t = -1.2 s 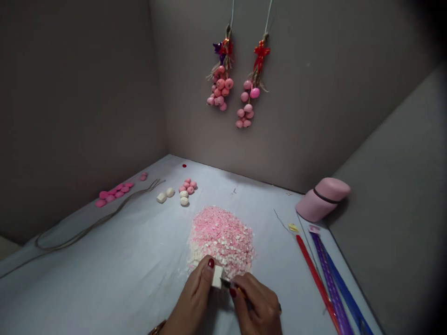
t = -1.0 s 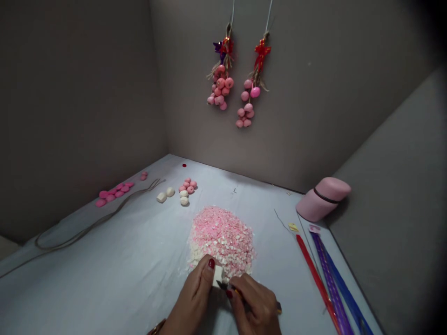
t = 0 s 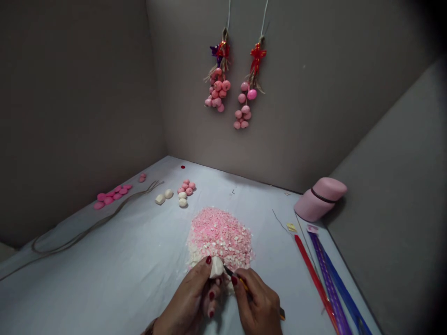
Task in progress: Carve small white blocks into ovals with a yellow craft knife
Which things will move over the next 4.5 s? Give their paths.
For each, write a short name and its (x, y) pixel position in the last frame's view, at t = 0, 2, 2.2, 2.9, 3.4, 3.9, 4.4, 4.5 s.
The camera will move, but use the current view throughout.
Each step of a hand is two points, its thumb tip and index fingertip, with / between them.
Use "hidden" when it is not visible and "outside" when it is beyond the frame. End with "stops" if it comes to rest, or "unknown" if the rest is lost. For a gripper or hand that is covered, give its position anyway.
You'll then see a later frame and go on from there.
small white block: (217, 268) hidden (209, 275) (211, 278) (212, 280) (212, 281) (214, 277) (211, 276)
yellow craft knife: (251, 290) (243, 299) (244, 300) (244, 299) (245, 299) (246, 300) (253, 291) (248, 294)
right hand: (238, 279)/(232, 277) (225, 294)/(220, 300) (226, 292)/(220, 297) (226, 293)/(221, 299) (228, 290)/(222, 294) (229, 288)/(222, 291) (237, 279)/(231, 277) (232, 285)/(226, 288)

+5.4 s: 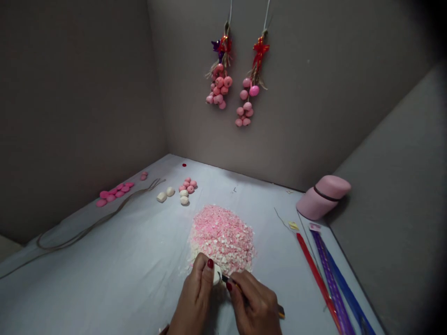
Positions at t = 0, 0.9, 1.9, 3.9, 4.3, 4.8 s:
small white block: (217, 274) (214, 274) (210, 278) (212, 286) (212, 286) (215, 292)
right hand: (234, 284)/(226, 288) (231, 288)/(225, 291) (228, 293)/(222, 297) (235, 283)/(228, 287) (229, 294)/(223, 299) (230, 291)/(224, 297)

